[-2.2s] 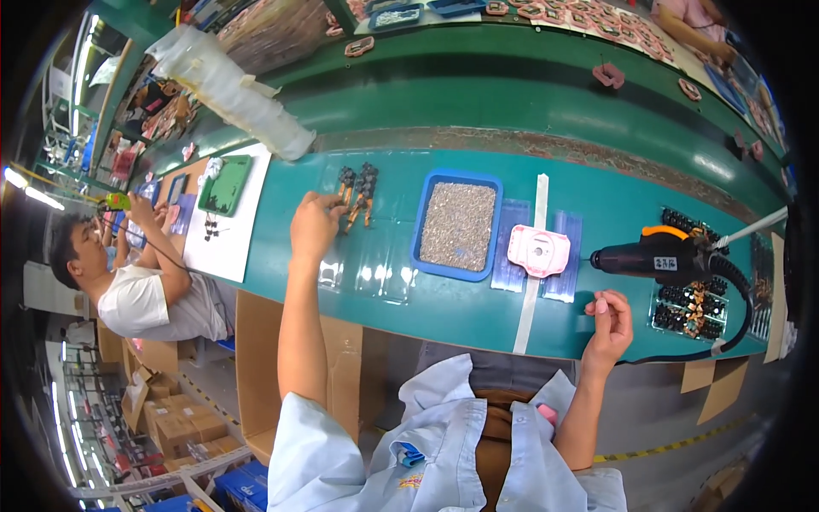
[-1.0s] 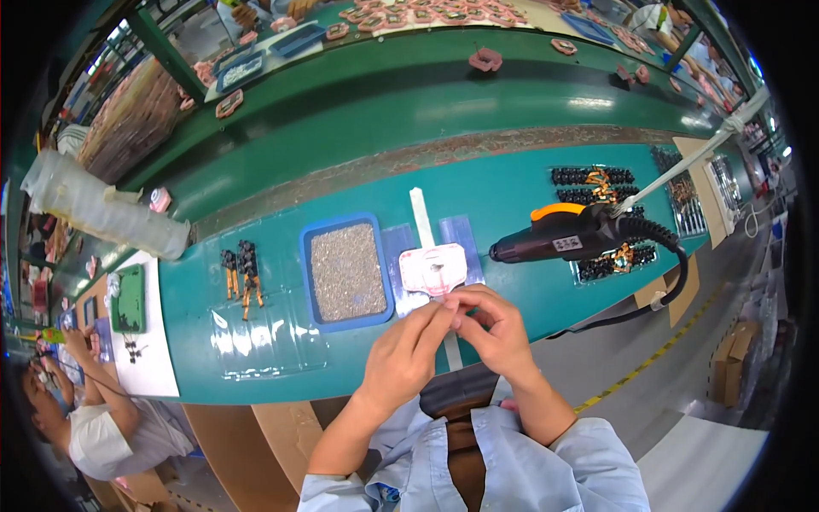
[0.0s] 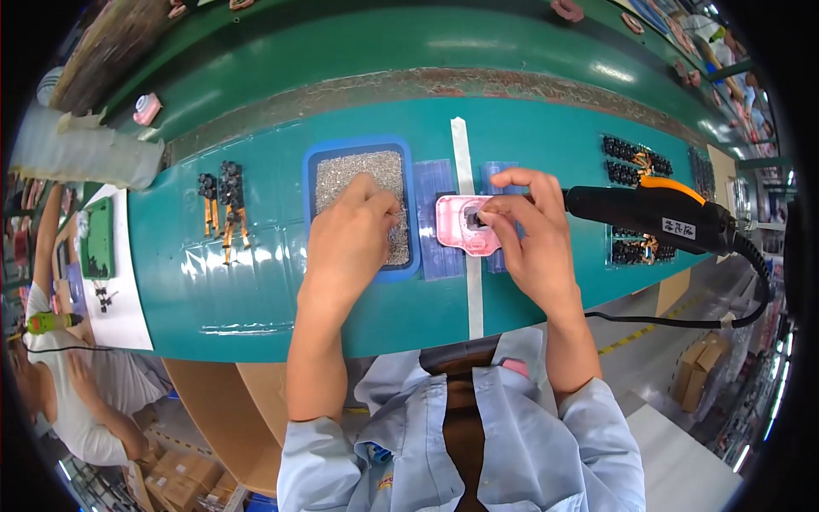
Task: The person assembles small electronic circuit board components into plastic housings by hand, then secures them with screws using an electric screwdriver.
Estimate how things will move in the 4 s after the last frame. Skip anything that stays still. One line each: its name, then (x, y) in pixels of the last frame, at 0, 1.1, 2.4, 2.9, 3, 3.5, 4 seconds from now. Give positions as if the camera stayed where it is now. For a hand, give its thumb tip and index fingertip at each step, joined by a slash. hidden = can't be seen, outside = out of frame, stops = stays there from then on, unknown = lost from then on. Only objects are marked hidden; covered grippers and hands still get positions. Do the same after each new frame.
black and orange electric screwdriver: (655, 215) (655, 215) (661, 220) (664, 221) (664, 229) (661, 233) (655, 235)
left hand: (381, 226)/(386, 215) (385, 198)/(387, 193) (406, 201)/(412, 190) (432, 212)/(438, 201) (450, 221)/(456, 211) (458, 226)/(463, 218) (456, 225)/(461, 219)
right hand: (496, 217)/(493, 209) (579, 306)/(630, 281) (664, 257)/(681, 164) (664, 257)/(694, 157) (661, 267)/(702, 174) (645, 274)/(695, 191) (629, 284)/(687, 193)

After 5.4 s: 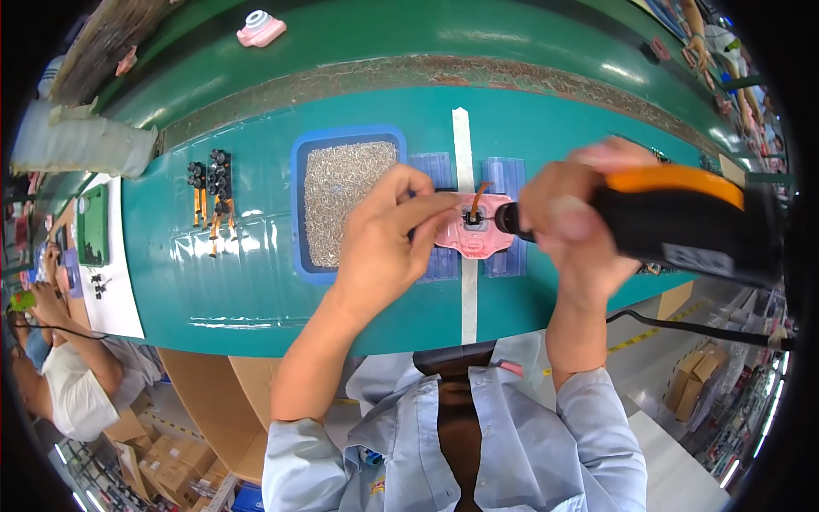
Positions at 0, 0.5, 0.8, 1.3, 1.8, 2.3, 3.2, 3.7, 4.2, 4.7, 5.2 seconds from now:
black and orange electric screwdriver: (646, 220) (684, 258) (673, 253) (650, 226) (630, 202) (701, 179) (648, 163) (641, 148) (652, 129) (640, 121) (600, 110)
pink plastic camera housing: (473, 224) (473, 224) (473, 224) (469, 222) (471, 222) (455, 211) outside stops
pink plastic camera housing: (260, 29) (260, 29) (260, 29) (260, 29) (260, 29) (260, 29) (260, 29) outside (499, 231) (514, 217) (517, 224)
left hand: (444, 216)/(454, 205) (454, 227)/(466, 219) (458, 234)/(467, 221) (453, 256)/(448, 200) (457, 256)/(455, 200) (448, 238)/(439, 172) (447, 7)/outside outside (431, 162)/(436, 190) (436, 173)/(436, 180) (460, 195)/(446, 165)
right hand: (565, 220)/(605, 158) (670, 304)/(722, 212) (646, 290)/(698, 190) (572, 212)/(611, 126) (509, 199)/(533, 122) (654, 150)/(668, 108) (586, 131)/(613, 107) (589, 118)/(612, 97) (602, 103)/(617, 82) (590, 102)/(606, 81) (562, 103)/(577, 82)

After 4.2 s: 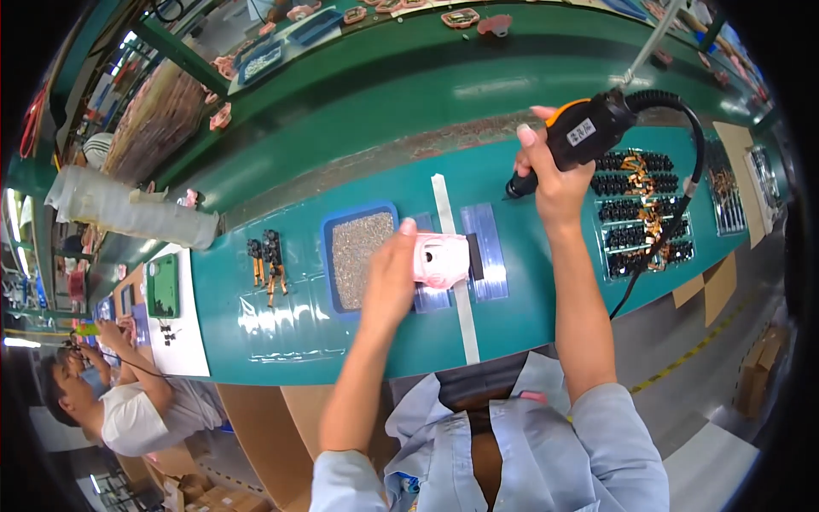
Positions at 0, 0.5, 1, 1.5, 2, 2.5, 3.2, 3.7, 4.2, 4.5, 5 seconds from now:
black and orange electric screwdriver: (578, 136) (578, 133) (550, 139) (538, 138) (523, 154) (521, 169) (552, 190) (565, 203) (582, 208) (570, 207) (558, 203)
pink plastic camera housing: (442, 259) (455, 250) (445, 248) (451, 239) (450, 228) (443, 236) (453, 253) stops
left hand: (409, 223)/(426, 243) (422, 230)/(428, 236) (445, 243)/(430, 223) (465, 251)/(450, 225) (462, 242)/(445, 216) (459, 247)/(432, 215) (453, 293)/(434, 266) (430, 341)/(426, 325) (429, 337)/(432, 328) (424, 345)/(426, 337) (406, 352)/(407, 339)
right hand: (524, 135)/(537, 110) (516, 139)/(527, 114) (495, 149)/(505, 126) (488, 149)/(500, 123) (474, 164)/(490, 142) (466, 192)/(483, 157) (493, 205)/(516, 159) (506, 211)/(535, 164) (522, 209)/(544, 165) (519, 208)/(542, 164) (506, 219)/(528, 182)

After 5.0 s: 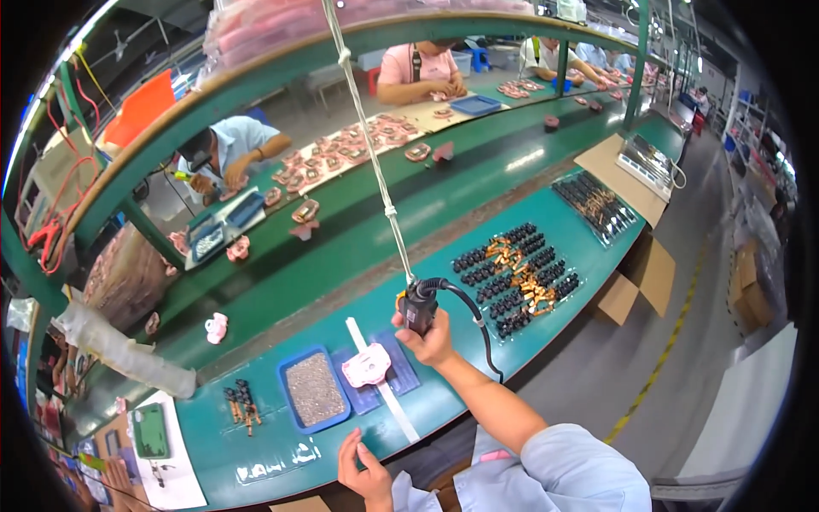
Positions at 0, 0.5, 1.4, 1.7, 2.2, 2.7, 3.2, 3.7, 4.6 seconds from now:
black and orange electric screwdriver: (417, 308) (437, 290) (419, 286) (419, 288) (425, 297) (421, 313) (419, 320) stops
pink plastic camera housing: (216, 328) (216, 328) (257, 286) (407, 291) (401, 297) stops
small black camera module with orange ribbon: hidden hidden hidden hidden hidden hidden (244, 405) (356, 378) (366, 376)
left hand: (362, 449)/(360, 440) (327, 421)/(325, 411) (275, 299)/(260, 283) (414, 311)/(408, 278) (267, 400)/(255, 386) (253, 433)/(246, 426) (246, 412)/(244, 409) (351, 382)/(360, 383) (323, 391)/(322, 388)
right hand: (394, 333)/(403, 303) (442, 306)/(449, 276) (450, 308)/(454, 276) (449, 305)/(452, 274) (445, 292)/(447, 268) (449, 305)/(453, 277) (476, 362)/(489, 331) (372, 387)/(369, 365) (385, 379)/(377, 375)

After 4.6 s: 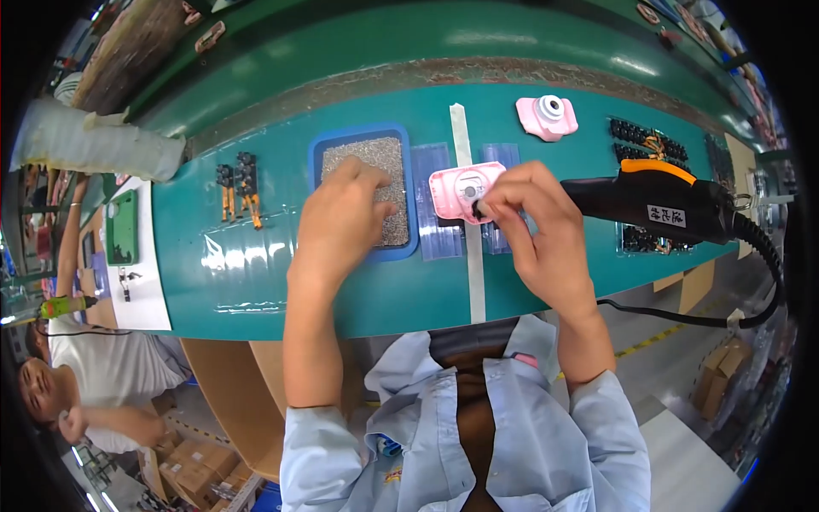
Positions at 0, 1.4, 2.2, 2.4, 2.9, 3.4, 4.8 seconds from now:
black and orange electric screwdriver: (653, 205) (653, 205) (653, 205) (653, 205) (650, 197) (661, 167) (603, 124)
small black camera module with orange ribbon: (480, 209) (469, 187) stops
left hand: (380, 195)/(380, 190) (376, 190)/(377, 185) (380, 181)/(386, 174) (382, 180)/(388, 171) (386, 184)/(393, 171) (427, 202)/(439, 193) (436, 203)/(444, 192)
right hand: (500, 224)/(496, 216) (486, 180)/(493, 184) (486, 183)/(486, 180) (489, 183)/(492, 177) (630, 206)/(667, 166) (675, 222)/(676, 110) (563, 162)/(571, 67)

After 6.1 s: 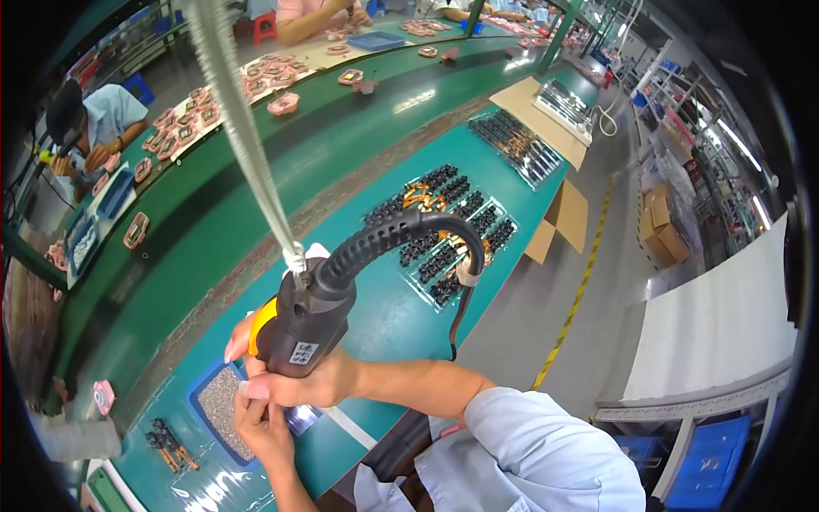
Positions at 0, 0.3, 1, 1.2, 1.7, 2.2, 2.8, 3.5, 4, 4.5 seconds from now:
black and orange electric screwdriver: (299, 328) (291, 337) (303, 324) (343, 295) (296, 320) (290, 322) (331, 290) (359, 257) (346, 262) (324, 256)
pink plastic camera housing: hidden hidden hidden (283, 384) (283, 380) (282, 384) (282, 381) (181, 240) (136, 245) (136, 245)
pink plastic camera housing: (104, 397) (104, 397) (104, 397) (104, 397) (104, 397) (104, 397) (104, 397) (104, 397) (133, 329) (164, 346)
small black camera module with orange ribbon: (290, 370) (290, 370) (290, 370) (290, 370) (290, 370) (290, 370) (291, 370) (182, 239) hidden hidden
left hand: (277, 396)/(274, 392) (279, 396)/(275, 391) (282, 404)/(277, 400) (299, 396)/(273, 379) (309, 395)/(271, 371) (309, 396)/(272, 371) (310, 397)/(272, 369) (191, 253)/(173, 252) (153, 348)/(126, 331) (152, 346)/(162, 320)
right hand: (252, 388)/(239, 347) (247, 395)/(232, 355) (257, 399)/(236, 356) (274, 374)/(246, 314) (263, 362)/(225, 307) (254, 370)/(218, 323) (300, 311)/(258, 263) (314, 293)/(307, 249) (305, 293)/(299, 253) (294, 298)/(287, 261)

